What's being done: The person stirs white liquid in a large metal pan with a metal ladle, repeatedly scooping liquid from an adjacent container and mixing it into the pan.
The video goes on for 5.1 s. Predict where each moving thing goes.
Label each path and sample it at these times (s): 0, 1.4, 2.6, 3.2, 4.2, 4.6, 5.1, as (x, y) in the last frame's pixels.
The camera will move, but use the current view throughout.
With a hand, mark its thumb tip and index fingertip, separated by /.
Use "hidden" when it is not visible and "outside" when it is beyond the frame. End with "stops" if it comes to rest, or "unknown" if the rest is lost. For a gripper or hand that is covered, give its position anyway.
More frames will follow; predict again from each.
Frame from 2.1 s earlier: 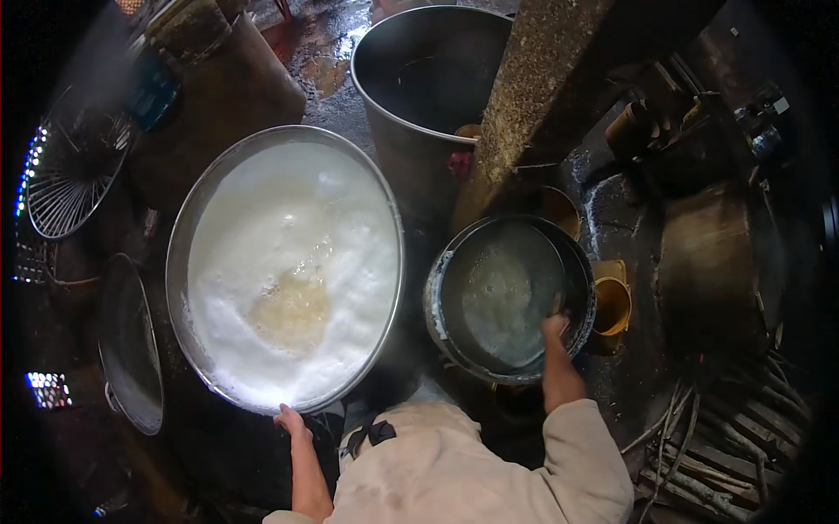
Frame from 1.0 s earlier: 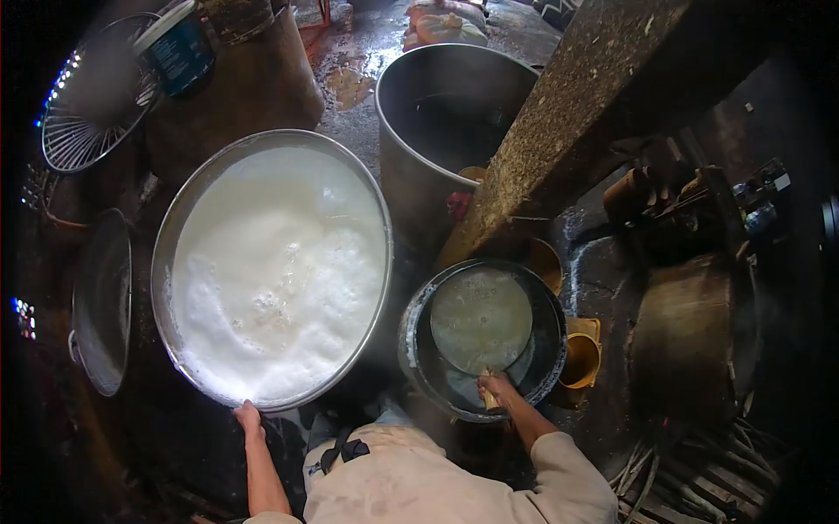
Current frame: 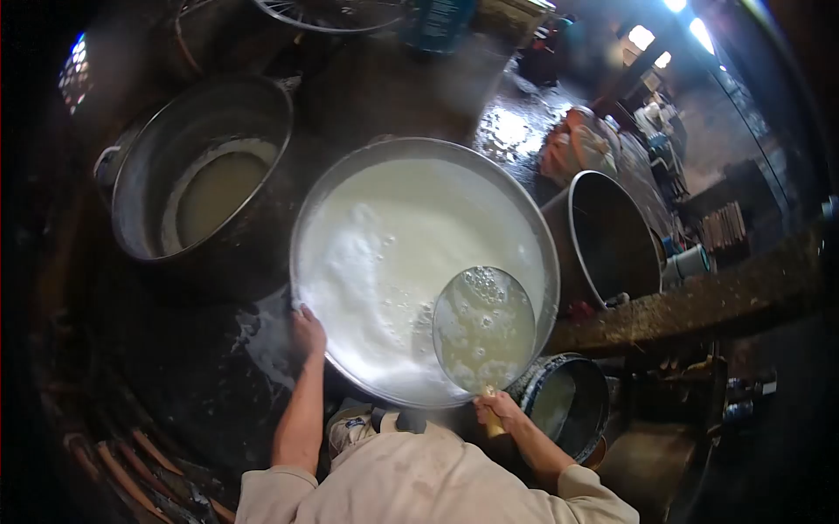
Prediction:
large metal ladle with wooden handle: (484, 330) (485, 298) (349, 213) (397, 308) (517, 281) (446, 302) (362, 311)
left hand: (304, 304)/(302, 315) (304, 304)/(302, 313) (313, 307)/(299, 300) (314, 309)/(300, 299) (310, 306)/(302, 295) (310, 307)/(301, 293) (317, 311)/(295, 293)
right hand: (475, 401)/(478, 403) (482, 351)/(482, 352) (377, 234)/(385, 226) (424, 326)/(432, 329) (542, 321)/(551, 310) (479, 339)/(482, 334) (393, 358)/(403, 352)

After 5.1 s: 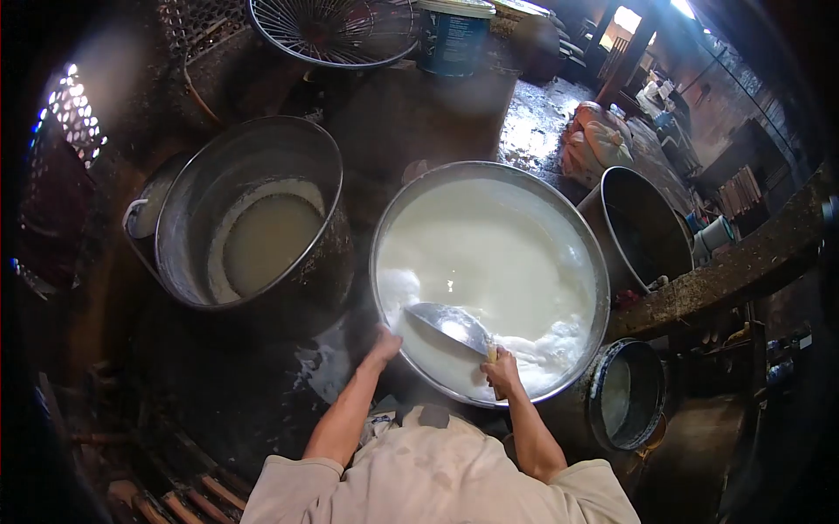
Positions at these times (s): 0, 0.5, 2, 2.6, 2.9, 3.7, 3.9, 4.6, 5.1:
large metal ladle with wooden handle: (450, 327) (426, 242) (571, 327) (533, 299) (493, 319) (433, 250) (434, 232) (491, 333) (556, 347)
right hand: (484, 365)/(491, 358) (479, 283)/(486, 271) (619, 351)/(618, 340) (564, 327)/(565, 319) (523, 349)/(525, 341) (487, 291)/(490, 277) (475, 251)/(478, 242) (518, 343)/(520, 343) (605, 363)/(604, 354)

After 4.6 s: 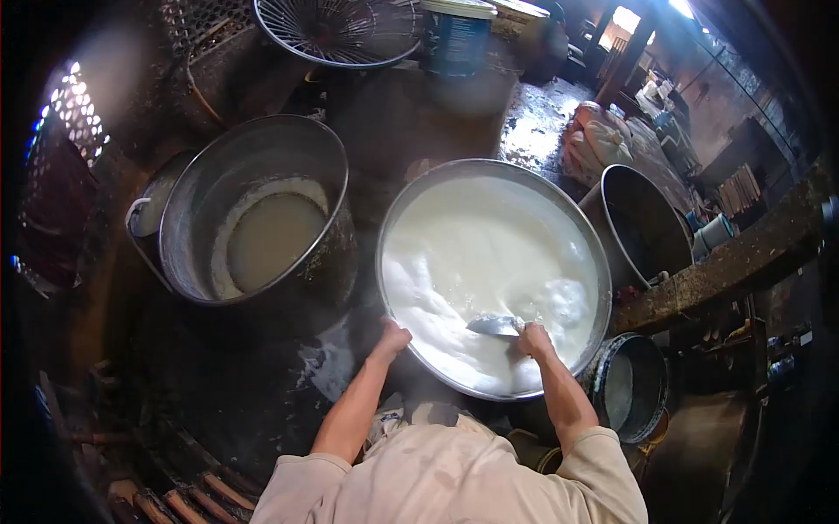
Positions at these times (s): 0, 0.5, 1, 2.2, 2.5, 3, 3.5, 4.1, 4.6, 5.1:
large metal ladle with wooden handle: (496, 326) (561, 339) (557, 280) (443, 274) (436, 225) (469, 304) (527, 348) (569, 270) (501, 312) (443, 322)
right hand: (523, 336)/(524, 336) (609, 355)/(607, 345) (588, 308)/(589, 302) (493, 322)/(496, 303) (477, 252)/(480, 241) (503, 317)/(505, 313) (570, 365)/(570, 355) (597, 305)/(600, 297) (533, 341)/(534, 335) (482, 363)/(487, 354)

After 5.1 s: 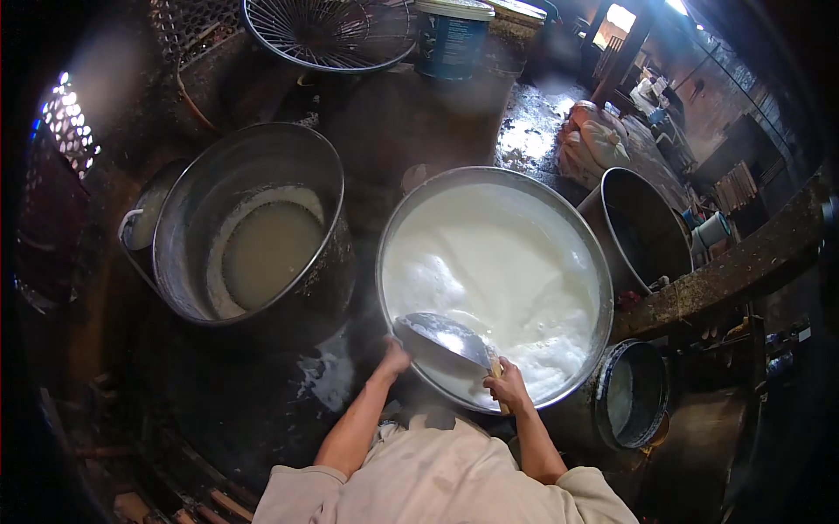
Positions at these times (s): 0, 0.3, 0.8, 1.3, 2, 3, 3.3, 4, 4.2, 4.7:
large metal ladle with wooden handle: (447, 339) (444, 279) (451, 275) (505, 338) (590, 303) (471, 337) (446, 334) (456, 277) (472, 308) (526, 357)
right hand: (487, 381)/(492, 370) (499, 325)/(509, 297) (492, 284)/(494, 277) (535, 348)/(538, 344) (631, 333)/(631, 318) (508, 368)/(511, 360) (497, 372)/(501, 358) (496, 291)/(498, 286) (511, 318)/(512, 313) (564, 374)/(566, 364)

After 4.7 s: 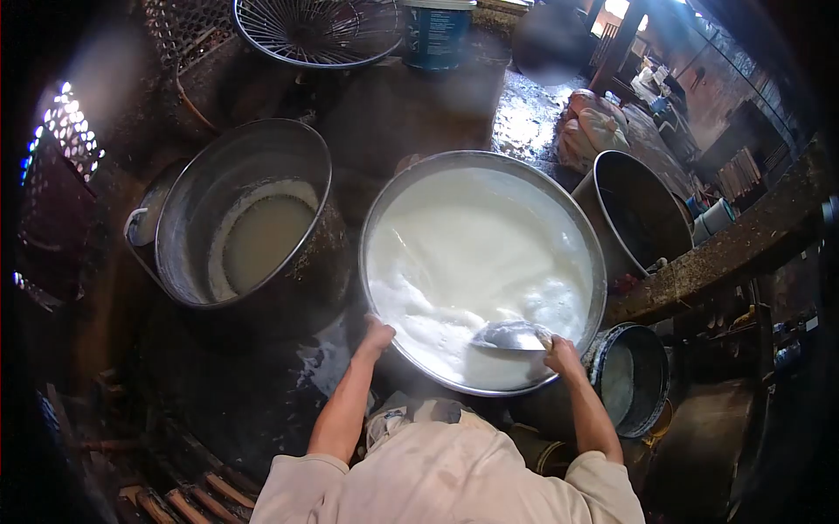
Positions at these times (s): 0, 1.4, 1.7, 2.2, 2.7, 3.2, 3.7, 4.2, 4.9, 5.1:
large metal ladle with wooden handle: (510, 337) (459, 316) (435, 325) (653, 330) (639, 373) (596, 379) (597, 371) (636, 368) (578, 316) (519, 294)
left hand: (391, 327)/(361, 312) (395, 332)/(366, 315) (394, 330)/(364, 312) (390, 331)/(377, 320) (440, 367)/(423, 366) (466, 381)/(459, 376) (419, 387)/(414, 388) (443, 385)/(429, 382) (388, 331)/(386, 340) (387, 333)/(381, 342)
right hand: (550, 355)/(553, 344) (495, 349)/(500, 342) (473, 367)/(480, 356) (630, 387)/(634, 387) (645, 407)/(647, 409) (574, 402)/(574, 404) (581, 404)/(582, 404) (634, 414)/(636, 415) (584, 378)/(586, 379) (524, 360)/(529, 359)

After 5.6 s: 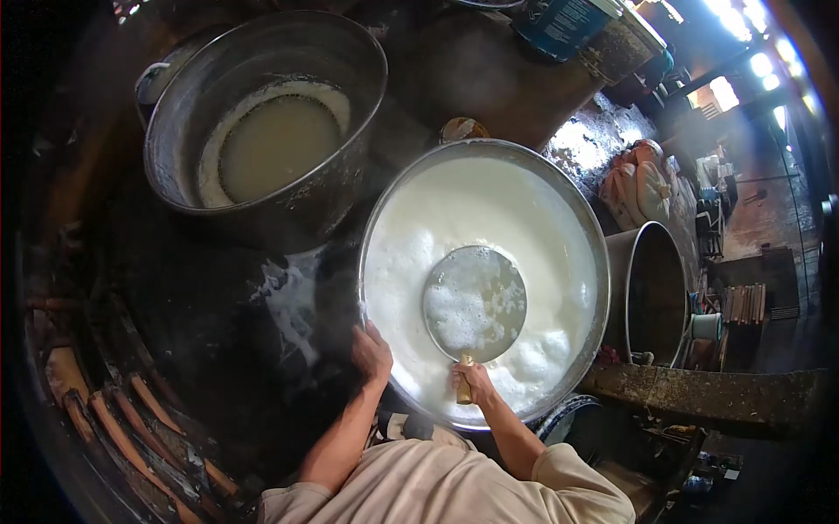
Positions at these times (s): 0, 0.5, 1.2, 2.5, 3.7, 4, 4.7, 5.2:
large metal ladle with wooden handle: (473, 304) (578, 344) (552, 429) (564, 432) (496, 334) (470, 303) (568, 340) (577, 442)
left hand: (371, 323)/(366, 332) (371, 323)/(362, 328) (412, 389)/(389, 391) (389, 380)/(366, 379) (371, 324)/(362, 332) (372, 325)/(365, 332) (371, 325)/(360, 328) (392, 367)/(378, 370)
right hand: (453, 366)/(456, 367) (555, 396)/(560, 397) (556, 460)/(555, 466) (540, 467)/(540, 468) (475, 400)/(478, 401) (447, 367)/(447, 368) (546, 392)/(548, 395) (572, 480)/(581, 479)

